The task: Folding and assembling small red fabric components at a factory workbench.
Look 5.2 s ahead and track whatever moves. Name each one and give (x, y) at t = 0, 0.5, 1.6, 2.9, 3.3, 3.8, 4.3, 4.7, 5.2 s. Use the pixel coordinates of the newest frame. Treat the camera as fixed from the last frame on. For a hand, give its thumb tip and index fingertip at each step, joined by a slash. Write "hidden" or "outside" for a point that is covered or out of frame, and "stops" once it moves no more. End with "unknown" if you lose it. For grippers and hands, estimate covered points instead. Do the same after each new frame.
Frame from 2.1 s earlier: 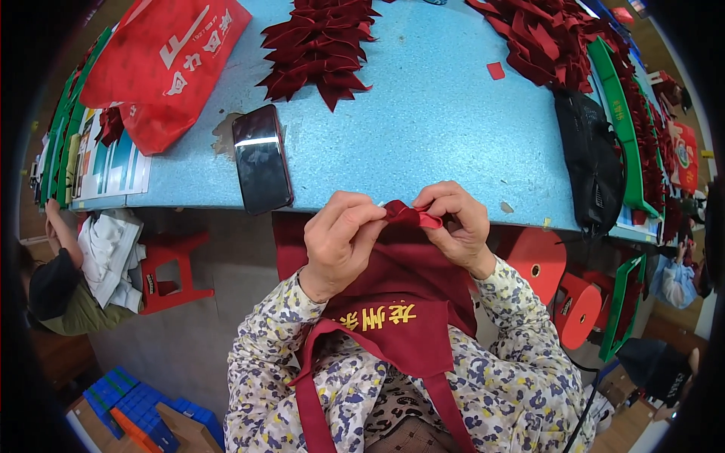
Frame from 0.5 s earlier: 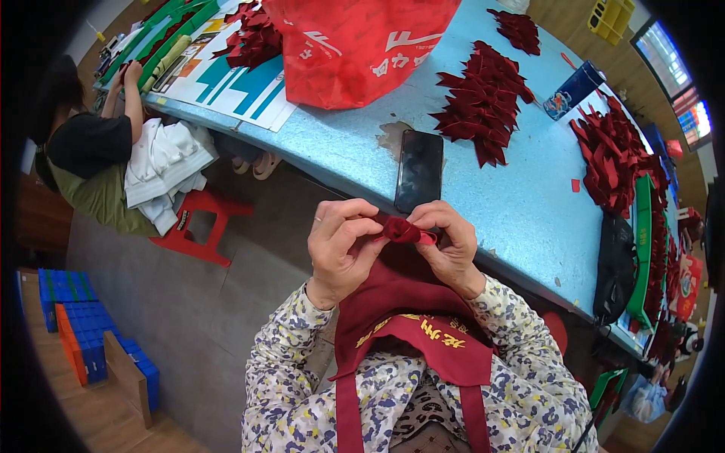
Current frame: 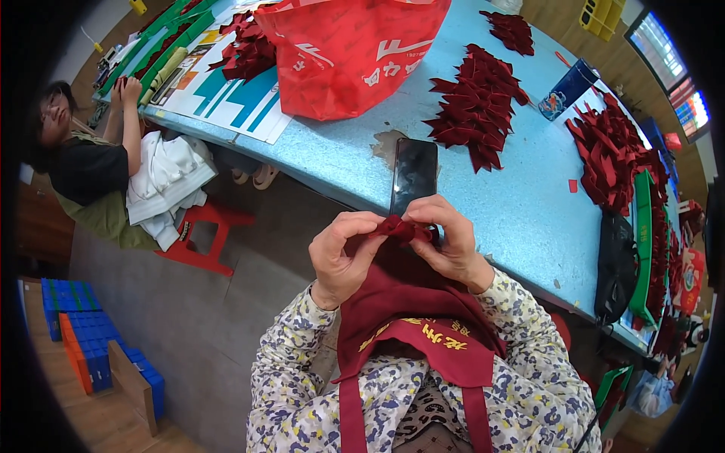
dark red ribbon bow: (399, 229) (387, 228) (370, 224) (394, 209) (422, 212) (435, 219) (437, 222) stops
left hand: (383, 236)/(373, 228) (372, 236)/(364, 233) (351, 221)/(351, 216) (362, 213)/(361, 206) (391, 210)/(396, 207) (411, 208)/(414, 208) (414, 209)/(420, 210) (416, 210)/(425, 210) (421, 214)/(426, 216)
right hand: (413, 237)/(411, 217) (407, 236)/(394, 220) (390, 214)/(386, 208) (422, 221)/(434, 206) (447, 222)/(453, 215) (458, 228)/(463, 220) (462, 231)/(467, 223) (462, 230)/(462, 224) (467, 237)/(467, 235)

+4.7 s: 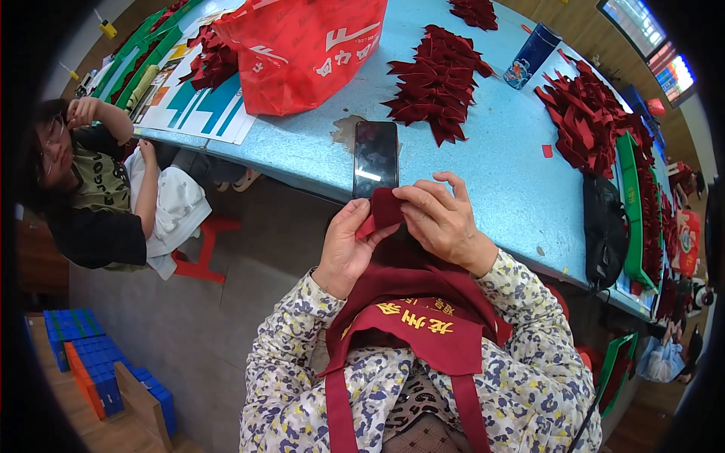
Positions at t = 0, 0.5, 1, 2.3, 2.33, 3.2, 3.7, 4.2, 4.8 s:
dark red ribbon bow: (384, 211) (389, 213) (389, 201) (362, 204) (362, 204) (361, 206) (357, 200) (353, 197) (343, 206)
left hand: (362, 201)/(372, 199) (368, 204)/(375, 205) (360, 197)/(367, 197) (354, 211)/(351, 196) (354, 212)/(351, 196) (348, 210)/(348, 194) (325, 206)/(333, 196) (327, 213)/(322, 209) (327, 226)/(325, 222)
right hand: (411, 214)/(408, 208) (419, 220)/(416, 218) (416, 217)/(422, 204) (378, 196)/(376, 197) (377, 197)/(375, 197) (375, 209)/(357, 182) (376, 201)/(368, 179) (367, 200)/(368, 181) (356, 206)/(359, 193)

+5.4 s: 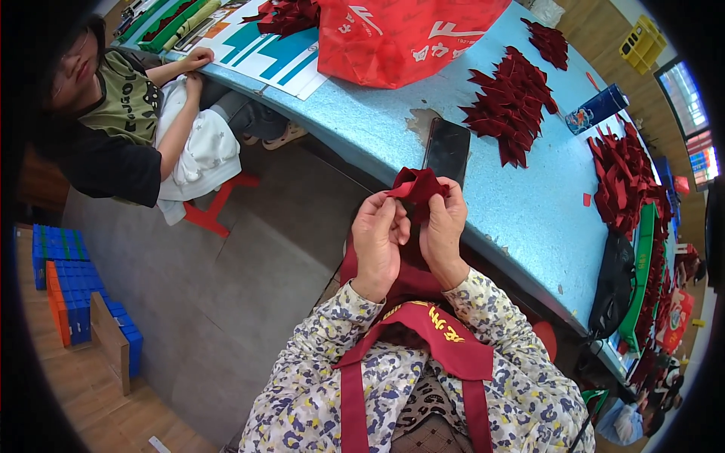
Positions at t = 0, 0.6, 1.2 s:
dark red ribbon bow: (417, 188) (412, 192) (400, 183)
left hand: (392, 202)/(396, 196) (399, 195)/(395, 187) (370, 189)/(376, 178)
right hand: (430, 191)/(435, 179) (425, 191)/(415, 185) (414, 186)/(413, 174)

